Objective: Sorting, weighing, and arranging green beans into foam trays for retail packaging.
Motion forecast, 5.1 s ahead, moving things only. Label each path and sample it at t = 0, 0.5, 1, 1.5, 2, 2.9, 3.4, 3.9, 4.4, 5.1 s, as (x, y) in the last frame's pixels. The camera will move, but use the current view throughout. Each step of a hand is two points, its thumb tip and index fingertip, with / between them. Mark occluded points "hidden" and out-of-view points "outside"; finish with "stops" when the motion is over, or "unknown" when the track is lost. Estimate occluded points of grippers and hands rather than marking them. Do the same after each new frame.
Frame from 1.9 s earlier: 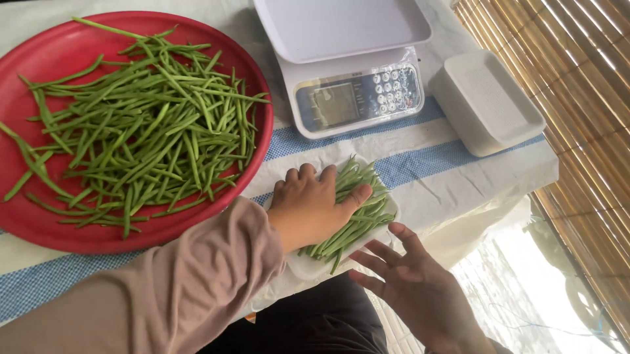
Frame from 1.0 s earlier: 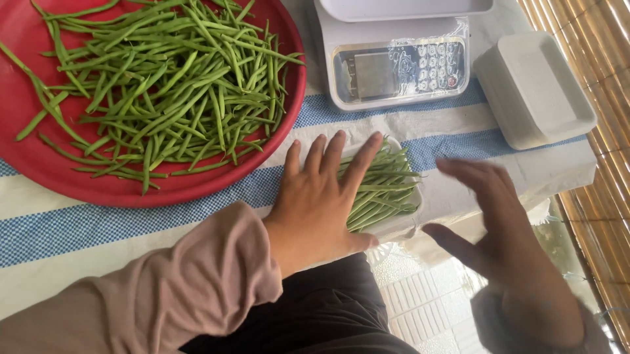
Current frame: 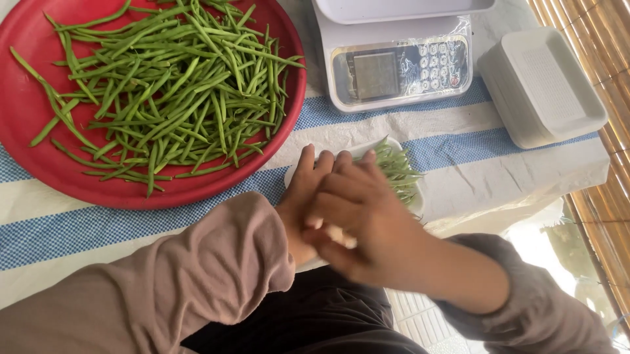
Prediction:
foam tray of green beans: (379, 182) (372, 192) (369, 181) (369, 188) (353, 191) (365, 191) (359, 190) (350, 189) (356, 196) (359, 206)
left hand: (348, 208)/(362, 166) (350, 222)/(369, 151) (364, 197)/(366, 145) (350, 241)/(365, 148) (365, 208)/(349, 127) (337, 233)/(365, 162) (347, 237)/(372, 152) (346, 203)/(347, 128) (354, 150)/(348, 133) (357, 147)/(327, 157)
right hand: (308, 232)/(314, 228) (238, 273)/(246, 267) (331, 230)/(331, 218) (383, 206)/(377, 162) (398, 233)/(363, 149) (393, 218)/(362, 147) (396, 209)/(372, 156) (442, 190)/(430, 138) (372, 260)/(366, 266) (388, 240)/(389, 224)

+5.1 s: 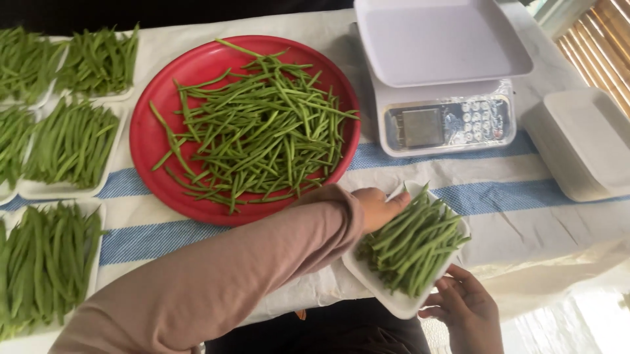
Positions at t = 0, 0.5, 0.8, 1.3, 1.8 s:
foam tray of green beans: (409, 246) (418, 256) (422, 260) (439, 267) (474, 249)
red round platter of beans: (245, 130) (245, 130) (251, 135) (248, 134) (245, 165)
left hand: (411, 192)/(381, 199) (384, 233)/(373, 207) (286, 223)/(290, 228) (263, 211)/(268, 228) (288, 249)/(287, 259)
right hand: (438, 282)/(438, 267) (448, 291)/(452, 273) (451, 295)/(454, 264) (466, 302)/(468, 265) (502, 262)/(486, 205)

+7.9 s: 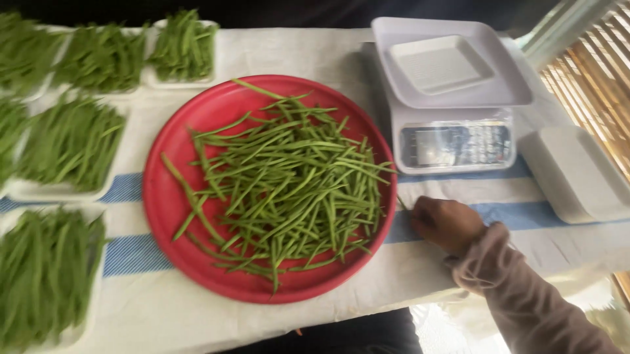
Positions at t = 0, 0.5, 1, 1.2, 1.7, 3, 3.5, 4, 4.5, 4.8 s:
small bunch of green beans: (404, 206) (475, 137) (442, 53) (318, 140) (283, 125) (144, 46) (187, 82) (227, 116) (265, 148) (243, 151)
right hand: (412, 225)/(418, 220) (464, 172)/(467, 172) (424, 95)/(433, 92) (342, 159)/(340, 154) (355, 161)/(351, 153) unknown

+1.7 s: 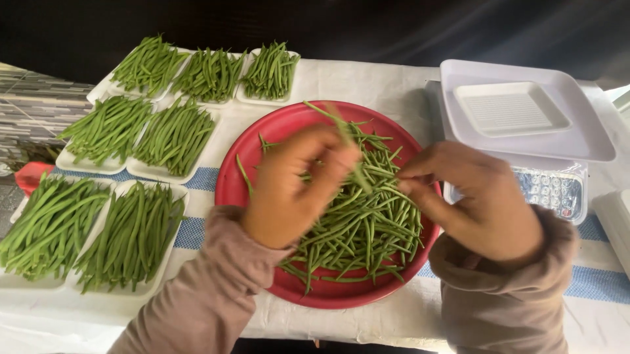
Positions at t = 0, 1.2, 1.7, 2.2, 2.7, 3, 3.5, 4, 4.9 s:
small bunch of green beans: (349, 148) (256, 76) (280, 105) (304, 134) (329, 164) (309, 164) (248, 145) (182, 125) (263, 154)
left hand: (351, 154)/(356, 160) (255, 82)/(263, 77) (294, 119)/(291, 115) (302, 130)/(297, 128) (344, 177)/(339, 181) (311, 165)/(334, 163) (247, 139)/(261, 147) (177, 126)/(206, 129) (267, 156)/(283, 150)

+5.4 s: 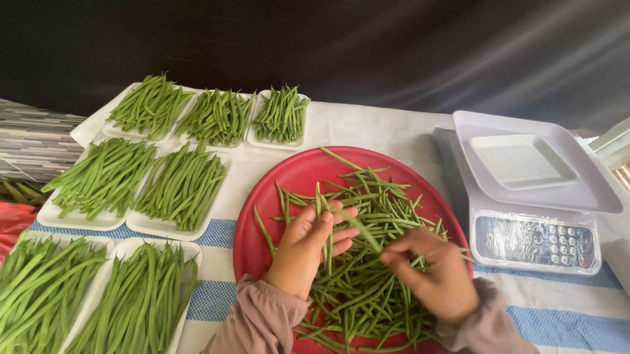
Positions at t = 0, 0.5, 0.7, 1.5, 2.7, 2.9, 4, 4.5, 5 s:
small bunch of green beans: (324, 216) (350, 233) (367, 236) (310, 210) (334, 224) (339, 223) (305, 210) (313, 200) (332, 215)
left hand: (330, 214)/(343, 209) (356, 230)/(368, 229) (369, 241)/(381, 244) (312, 205)/(324, 198) (336, 216)/(346, 204) (335, 214)/(345, 205) (302, 200)/(312, 188) (316, 206)/(329, 198) (335, 216)/(351, 207)
right hand: (387, 254)/(385, 255) (378, 265)/(379, 264) (387, 245)/(386, 224) (508, 196)/(507, 189) (380, 263)/(376, 254) (374, 263)/(373, 254) (385, 190)/(378, 190) (415, 199)/(407, 207) (351, 226)/(341, 232)

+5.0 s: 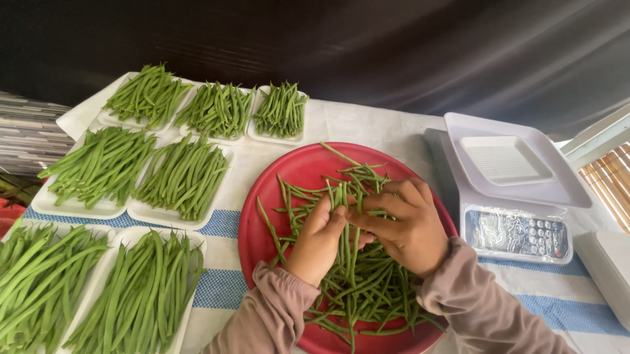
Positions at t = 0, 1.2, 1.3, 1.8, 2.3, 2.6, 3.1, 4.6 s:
small bunch of green beans: (341, 206) (283, 189) (284, 189) (297, 190) (303, 191) (303, 190) (320, 192) (310, 184)
left hand: (342, 208)/(356, 200) (283, 183)/(288, 168) (283, 183)/(289, 169) (294, 188)/(301, 173) (303, 190)/(310, 175) (304, 190)/(312, 175) (320, 194)/(331, 184) (313, 191)/(321, 178)
right hand: (361, 216)/(351, 222) (374, 189)/(364, 179) (379, 183)/(363, 168) (433, 258)/(428, 246) (440, 213)/(435, 207) (384, 215)/(380, 201) (355, 197)/(362, 173) (340, 178)/(335, 170)

